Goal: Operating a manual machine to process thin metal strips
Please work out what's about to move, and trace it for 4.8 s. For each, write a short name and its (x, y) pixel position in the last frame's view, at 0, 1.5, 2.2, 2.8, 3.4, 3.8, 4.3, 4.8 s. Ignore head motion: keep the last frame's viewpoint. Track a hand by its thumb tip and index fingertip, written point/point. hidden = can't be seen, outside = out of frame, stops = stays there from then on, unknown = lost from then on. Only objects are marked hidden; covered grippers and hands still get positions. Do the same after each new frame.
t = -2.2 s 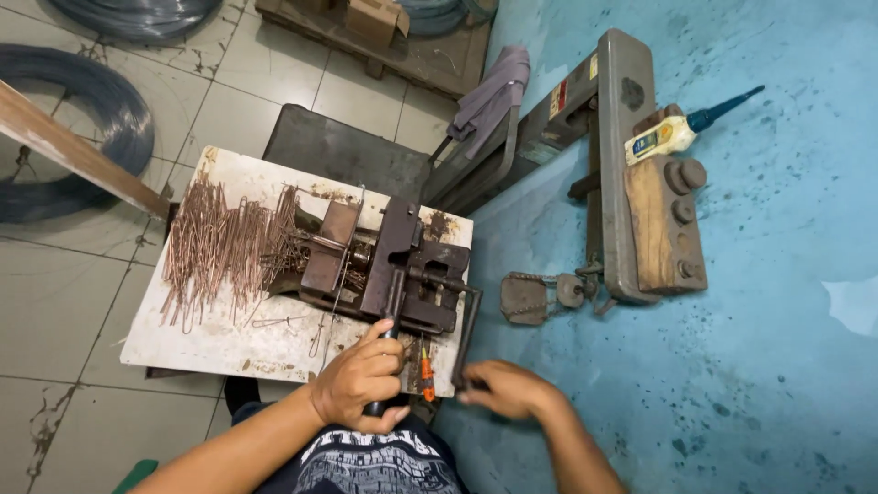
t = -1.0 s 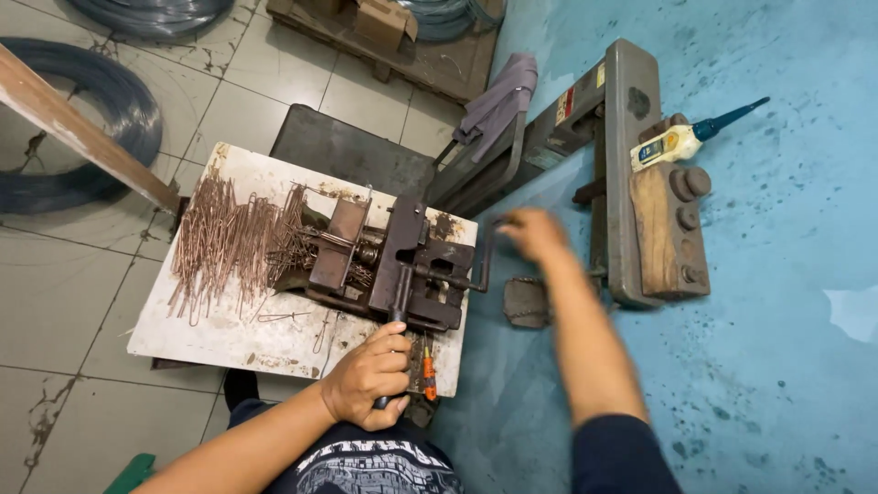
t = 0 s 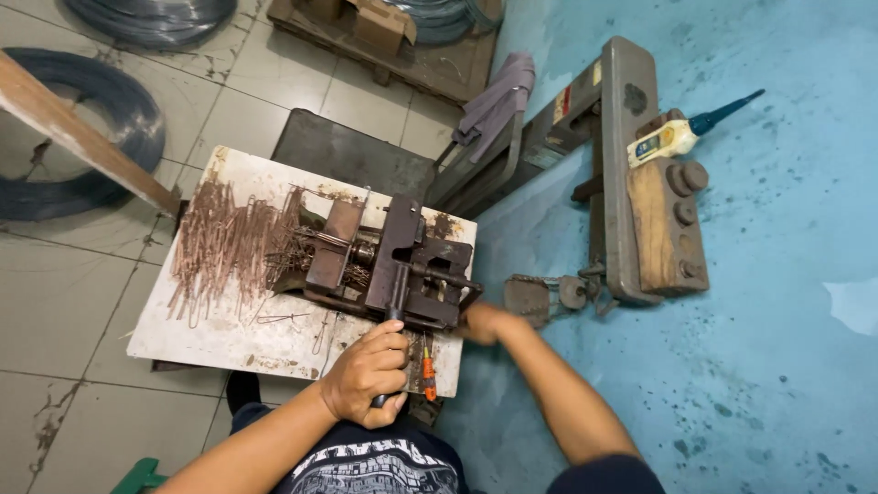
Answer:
metal crank handle: (469, 299) (475, 341) (509, 359) (487, 321) (483, 324) (485, 328) (481, 326) (476, 318)
hinged clamp lever with black handle: (401, 280) (402, 282) (434, 216) (430, 110) stops
left hand: (398, 398)/(393, 389) (401, 399)/(395, 389) (487, 221)/(454, 211) (433, 139)/(424, 71) (376, 264)/(370, 248) (358, 260)/(357, 258) (321, 230)/(330, 218) (246, 254)/(250, 243)
right hand: (452, 335)/(465, 332) (442, 391)/(470, 381) (485, 373)/(501, 381) (462, 322)/(469, 320) (456, 328)/(467, 330) (459, 339)/(469, 339) (455, 334)/(467, 338) (457, 332)/(469, 325)

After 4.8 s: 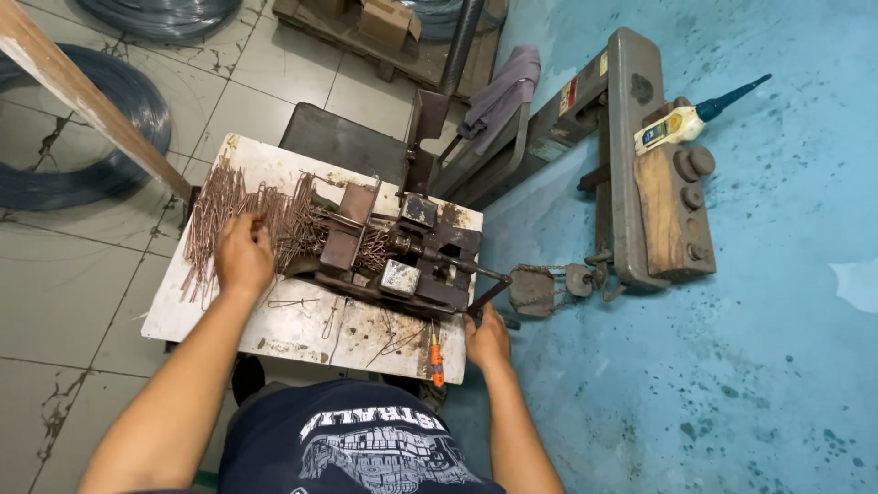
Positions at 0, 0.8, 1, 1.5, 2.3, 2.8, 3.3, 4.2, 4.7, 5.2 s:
metal crank handle: (490, 295) (493, 284) (493, 284) (493, 284) (493, 284) (493, 284) (493, 284) (485, 277) (485, 274) (476, 288)
thin looped copper wire strip: hidden hidden (258, 199) (289, 174) (395, 260) (385, 233) (377, 236) hidden hidden hidden
left hand: (261, 236)/(265, 225) (267, 221)/(255, 224) (265, 208)/(261, 215) (304, 195)/(305, 176) (371, 258)/(355, 250) (367, 256)/(371, 223) (374, 246)/(372, 235) (358, 251)/(373, 227) (356, 259)/(387, 217) (472, 57)/(452, 13)
right hand: (466, 317)/(478, 310) (466, 342)/(469, 336) (468, 342)/(469, 335) (434, 327)/(430, 323) (435, 284)/(434, 284) (432, 247)/(440, 250) (388, 284)/(388, 283) (472, 286)/(482, 296) (474, 289)/(476, 288) (452, 347)/(468, 306)

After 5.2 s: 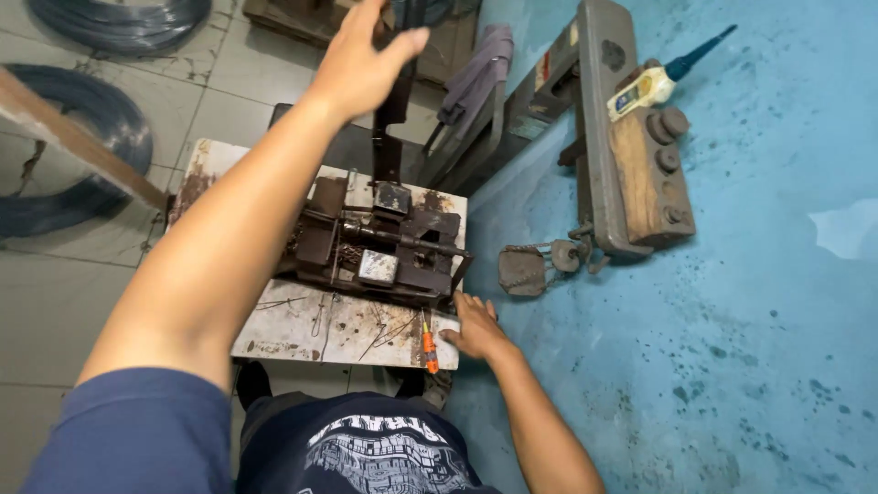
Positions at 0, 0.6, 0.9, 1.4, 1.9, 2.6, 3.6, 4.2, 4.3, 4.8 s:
metal crank handle: (460, 273) (486, 262) (492, 214) (467, 254) (462, 295) (464, 268) (471, 288) (460, 274) (463, 292) (475, 212)
hinged clamp lever with black handle: (401, 75) (390, 204) (390, 246) stops
left hand: (419, 36)/outside (444, 258)/(419, 268) (412, 352)/(394, 350) (407, 356)/(391, 355) (405, 353)/(390, 360) stops
right hand: (442, 334)/(455, 292) (526, 304)/(524, 280) (525, 193)/(529, 174) (462, 262)/(460, 250) (462, 357)/(466, 347) (454, 309)/(459, 311) (489, 349)/(492, 336) (449, 321)/(459, 317) (463, 356)/(467, 340) (482, 186)/(491, 172)

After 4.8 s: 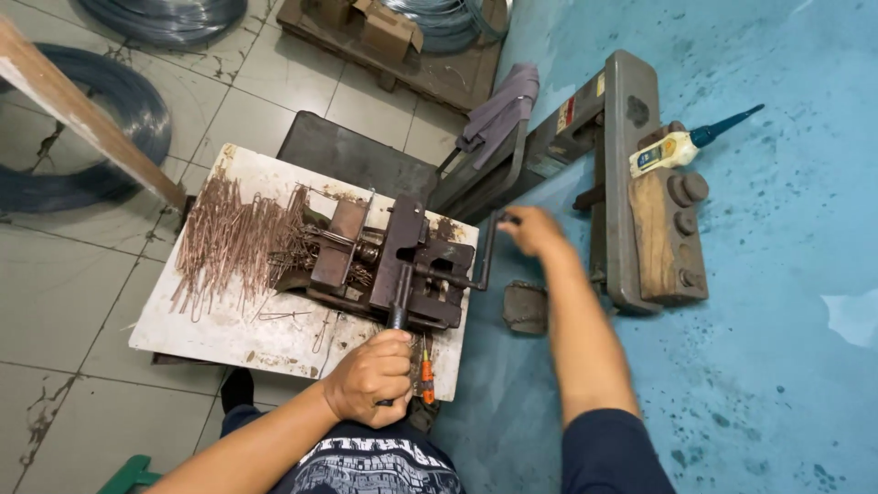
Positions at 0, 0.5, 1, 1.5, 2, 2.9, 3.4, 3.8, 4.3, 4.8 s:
metal crank handle: (488, 251) (472, 320) (516, 348) (495, 327) (480, 315) (475, 309) (493, 302) stops
hinged clamp lever with black handle: (405, 280) (405, 283) (418, 241) (435, 127) (433, 114) stops
thin looped copper wire strip: hidden hidden hidden hidden hidden hidden (254, 175) (247, 212) (345, 259) (379, 260)
left hand: (404, 390)/(393, 393) (408, 389)/(393, 394) (490, 261)/(465, 264) (446, 130)/(440, 91) (291, 174)/(296, 158) (258, 233)/(253, 237) (244, 196)/(244, 188) (253, 228)/(246, 216) (345, 268)/(344, 259) (338, 284)/(333, 272)
right hand: (497, 225)/(506, 211) (433, 359)/(439, 354) (488, 380)/(507, 403) (459, 340)/(473, 344) (456, 342)/(470, 333) (455, 342)/(469, 336) (460, 341)/(472, 327) (445, 341)/(458, 330) (397, 326)/(400, 304) (440, 286)/(437, 284)

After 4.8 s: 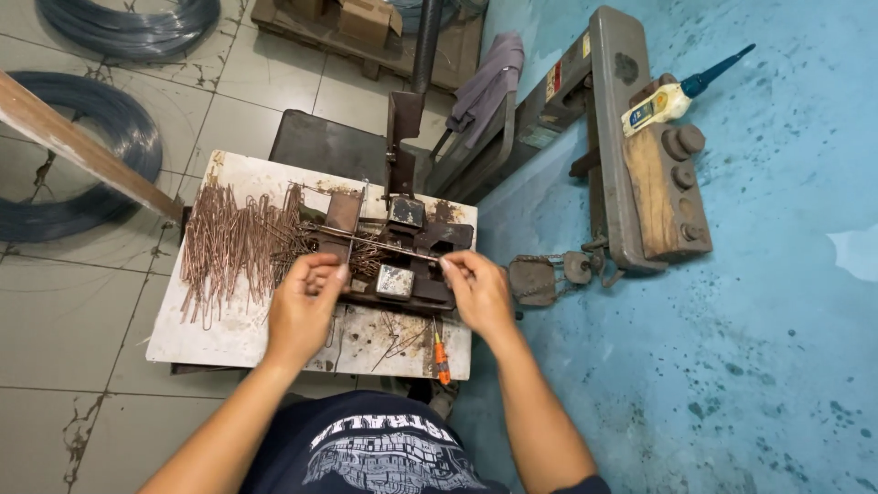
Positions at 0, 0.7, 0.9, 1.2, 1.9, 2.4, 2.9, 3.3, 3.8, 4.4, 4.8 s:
metal crank handle: (494, 272) (494, 272) (494, 272) (494, 272) (482, 268) (476, 292) (480, 308) (518, 260) (481, 241) (477, 278) (473, 284)
hinged clamp lever with black handle: (417, 93) (417, 93) (417, 93) (417, 93) (417, 93) (417, 93) (418, 89) (409, 251) (408, 266) stops
left hand: (343, 274)/(336, 262) (371, 272)/(363, 240) (367, 258)/(363, 245) (353, 258)/(360, 244) (352, 270)/(368, 224) (346, 270)/(364, 219) (461, 43)/(436, 10) (453, 319)/(421, 336) (430, 383)/(408, 371) (423, 367)/(408, 367) (422, 367)/(407, 368)
right hand: (443, 265)/(440, 264) (417, 256)/(414, 259) (377, 301)/(378, 295) (398, 320)/(386, 297) (477, 277)/(472, 250) (469, 316)/(477, 305) (475, 364)/(476, 347) (551, 272)/(557, 256) (486, 232)/(485, 210) (467, 316)/(472, 313) (462, 332)/(462, 318)

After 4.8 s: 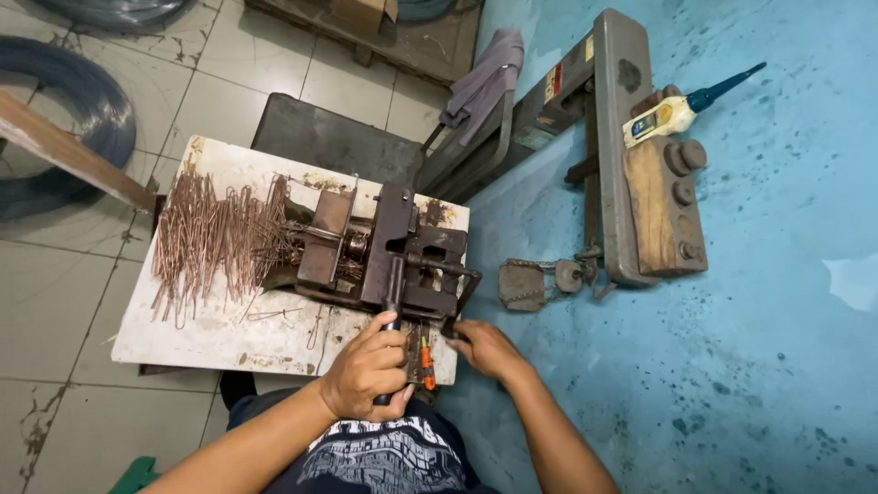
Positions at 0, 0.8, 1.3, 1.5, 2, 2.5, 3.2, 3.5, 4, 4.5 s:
metal crank handle: (464, 298) (497, 283) (471, 273) (464, 303) (494, 231) (476, 322) (462, 303) (504, 294) (473, 270) (488, 323)
right hand: (448, 342)/(449, 327) (542, 309)/(533, 289) (460, 279)/(459, 277) (444, 351)/(451, 352) (523, 202)/(518, 187) (485, 387)/(493, 386) (449, 349)/(456, 348) (540, 336)/(531, 322) (475, 276)/(468, 272) (497, 382)/(505, 383)

